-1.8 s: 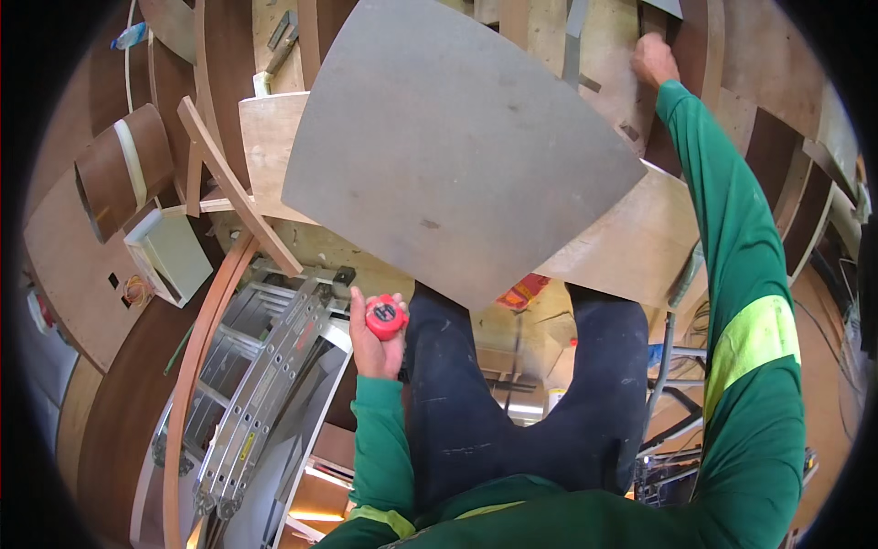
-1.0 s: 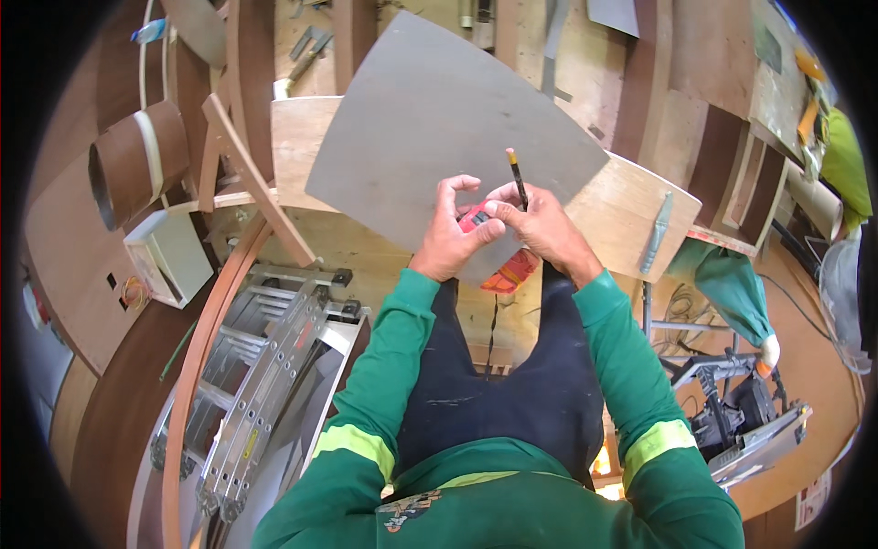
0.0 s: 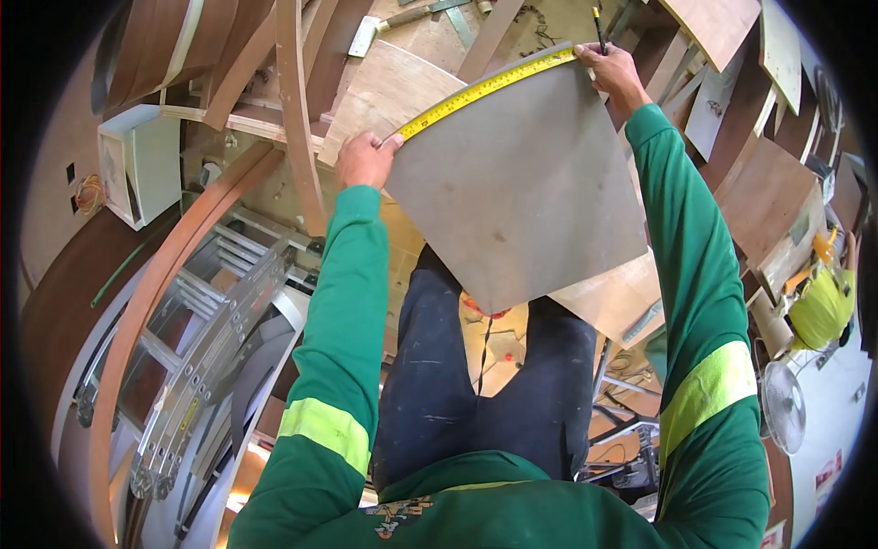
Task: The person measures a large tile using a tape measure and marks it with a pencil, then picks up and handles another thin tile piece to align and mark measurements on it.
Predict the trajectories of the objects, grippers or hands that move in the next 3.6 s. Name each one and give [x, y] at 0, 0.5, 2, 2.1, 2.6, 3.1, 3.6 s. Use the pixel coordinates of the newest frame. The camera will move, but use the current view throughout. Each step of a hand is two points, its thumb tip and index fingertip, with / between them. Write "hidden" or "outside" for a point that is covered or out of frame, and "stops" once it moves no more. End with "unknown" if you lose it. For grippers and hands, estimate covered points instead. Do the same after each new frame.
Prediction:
red tape measure with yellow blade: [409, 132] [403, 149] [402, 152] [403, 151] [400, 152] [404, 154] [408, 155]
black pencil with yellow end: [601, 34] [586, 52] [511, 71] [511, 72] [507, 69] [511, 71] [598, 81]
left hand: [398, 139]/[377, 151] [393, 157]/[373, 170] [395, 157]/[376, 169] [396, 156]/[377, 169] [394, 158]/[374, 171] [397, 159]/[374, 169] [400, 162]/[377, 172]
right hand: [577, 45]/[578, 52] [566, 65]/[568, 73] [487, 89]/[494, 88] [487, 88]/[493, 87] [487, 88]/[493, 88] [491, 89]/[498, 88] [556, 68]/[549, 64]

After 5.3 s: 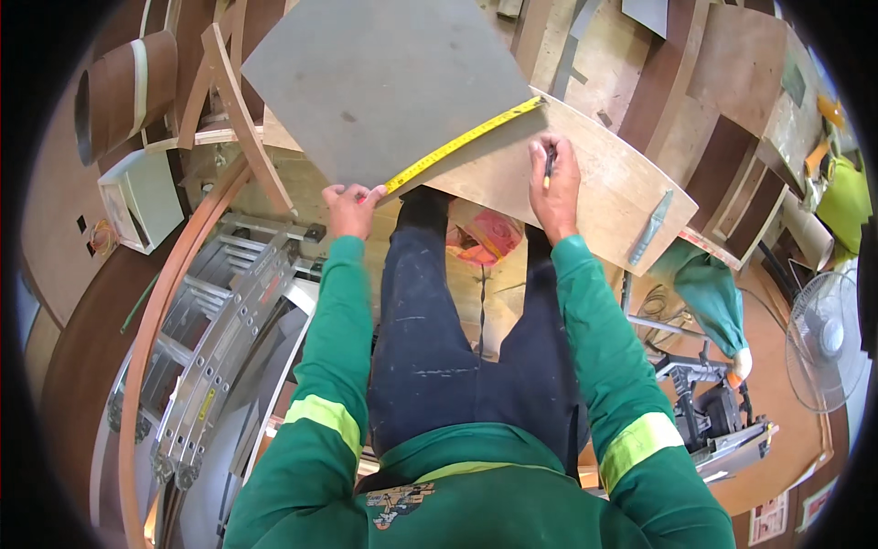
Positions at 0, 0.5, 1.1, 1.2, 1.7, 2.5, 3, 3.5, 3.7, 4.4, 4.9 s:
red tape measure with yellow blade: [395, 183] [432, 177] [434, 171] [431, 173] [428, 176] [429, 173] [444, 165] stops
black pencil with yellow end: [549, 166] [602, 88] [590, 74] [588, 77] [600, 88] [584, 93] [610, 90] [532, 96] stops
left hand: [383, 188]/[367, 196] [419, 183]/[402, 193] [422, 179]/[406, 190] [420, 182]/[403, 191] [418, 182]/[402, 191] [418, 175]/[400, 184] [435, 168]/[416, 178] stops
right hand: [544, 147]/[550, 143] [584, 80]/[593, 74] [569, 70]/[569, 63] [564, 73]/[565, 66] [576, 85]/[576, 78] [565, 94]/[560, 85] [592, 81]/[591, 69] [502, 114]/[510, 115] stops

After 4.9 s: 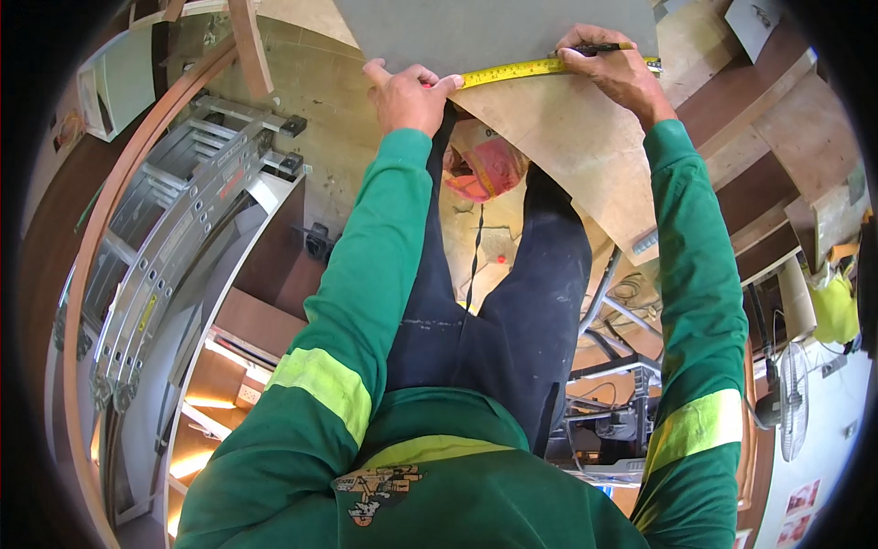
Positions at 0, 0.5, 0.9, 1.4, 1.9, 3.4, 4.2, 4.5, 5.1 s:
red tape measure with yellow blade: [471, 80] [471, 79] [470, 80] [473, 78] [465, 76] hidden outside hidden hidden
black pencil with yellow end: [601, 48] [601, 50] [599, 48] [692, 122] [567, 254] [535, 221] [494, 209] [453, 163] [484, 144]
long wooden straightedge strip: [250, 41] [250, 41] [250, 41] [250, 41] [250, 41] [250, 41] hidden outside outside
left hand: [455, 82]/[431, 84] [458, 79]/[430, 82] [460, 80]/[431, 84] [460, 80]/[434, 83] [447, 80]/[425, 81] outside outside outside outside
right hand: [562, 51]/[565, 52] [561, 52]/[566, 53] [560, 51]/[565, 52] [656, 80]/[643, 76] [557, 231]/[551, 226] [534, 200]/[519, 214] [489, 185]/[480, 205] [455, 151]/[453, 165] [474, 153]/[511, 127]

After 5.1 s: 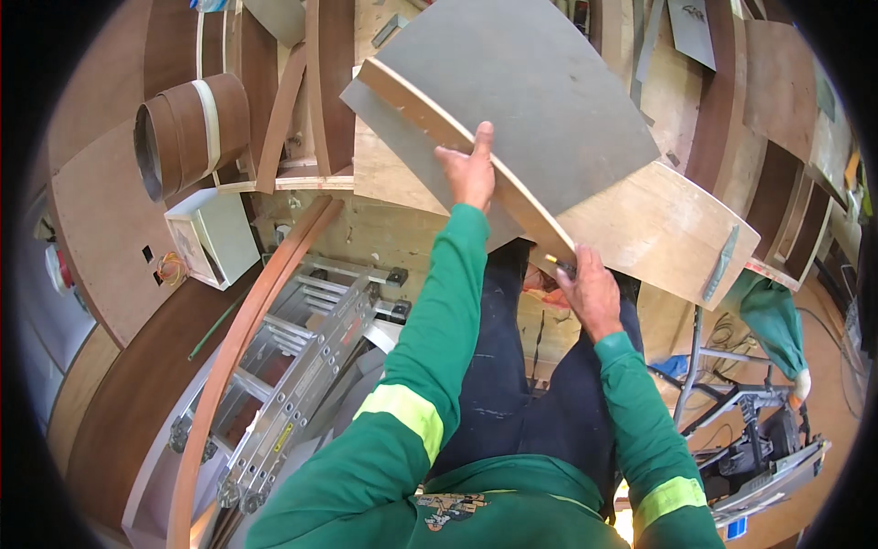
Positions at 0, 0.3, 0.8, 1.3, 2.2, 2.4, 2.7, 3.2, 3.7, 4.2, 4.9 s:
black pencil with yellow end: [562, 266] [572, 232] [601, 237] [619, 252] [625, 233] [626, 231] [630, 218] stops
large thin grey tile sheet: [510, 107] [510, 107] [535, 134] [529, 164] stops
long wooden straightedge strip: [473, 148] [500, 131] [511, 154] [514, 199] [517, 179] [518, 175] [516, 167] stops
left hand: [490, 122]/[444, 143] [462, 95]/[411, 96] [413, 114]/[389, 99] [430, 204]/[395, 185] [451, 175]/[388, 145] [452, 164]/[386, 149] [460, 161]/[405, 151] [461, 156]/[406, 149] [461, 155]/[406, 149] [461, 154]/[404, 148] [398, 132]/[375, 136]
right hand: [558, 275]/[578, 246] [575, 248]/[591, 224] [606, 261]/[616, 237] [630, 266]/[634, 237] [628, 247]/[633, 222] [629, 244]/[635, 218] [634, 233]/[640, 207] stops

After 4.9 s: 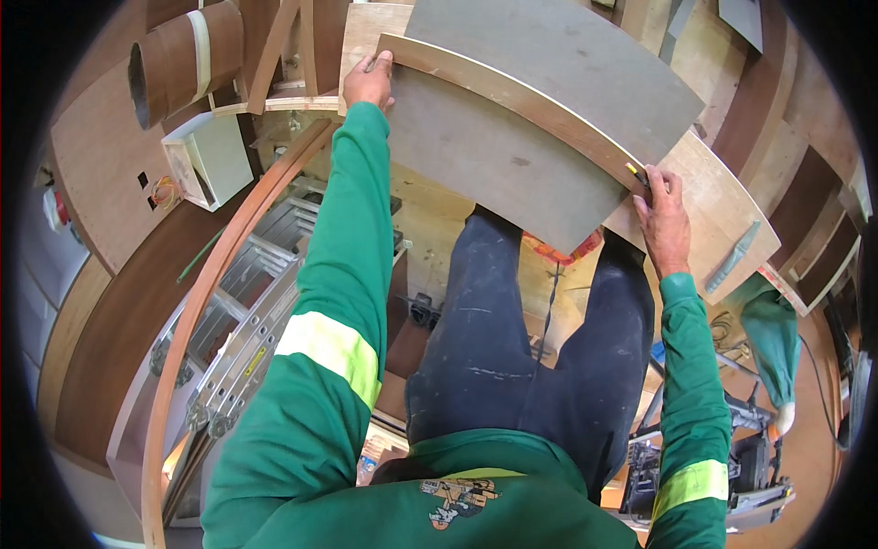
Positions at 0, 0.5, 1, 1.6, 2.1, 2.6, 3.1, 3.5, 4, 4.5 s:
left hand: [393, 53]/[370, 57] [392, 56]/[374, 55] [390, 56]/[375, 55] [402, 60]/[384, 50] [473, 80]/[382, 51] [470, 81]/[379, 52] [473, 80]/[380, 51] [471, 80]/[379, 52] [472, 80]/[379, 51] [478, 83]/[408, 48]

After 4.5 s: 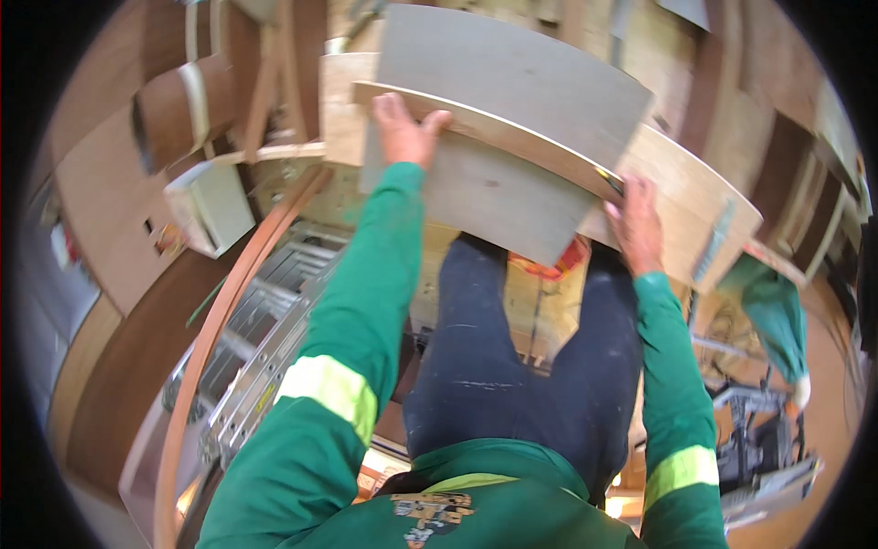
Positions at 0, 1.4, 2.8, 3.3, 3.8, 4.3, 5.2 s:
black pencil with yellow end: [610, 180] [666, 66] stops
grey-blue utility knife: [715, 239] [718, 203] [401, 84] [534, 130] [663, 198] [421, 72] [427, 85]
left hand: [452, 118]/[387, 93] [487, 132]/[392, 108] [498, 143]/[437, 89] [492, 128]/[401, 96] [502, 120]/[410, 91] [505, 132]/[418, 96] [502, 131]/[415, 94]
right hand: [610, 205]/[626, 178] [700, 207]/[713, 198] [417, 94]/[430, 84] [555, 143]/[553, 132] [677, 211]/[675, 199] [445, 82]/[453, 75] [450, 94]/[456, 85]

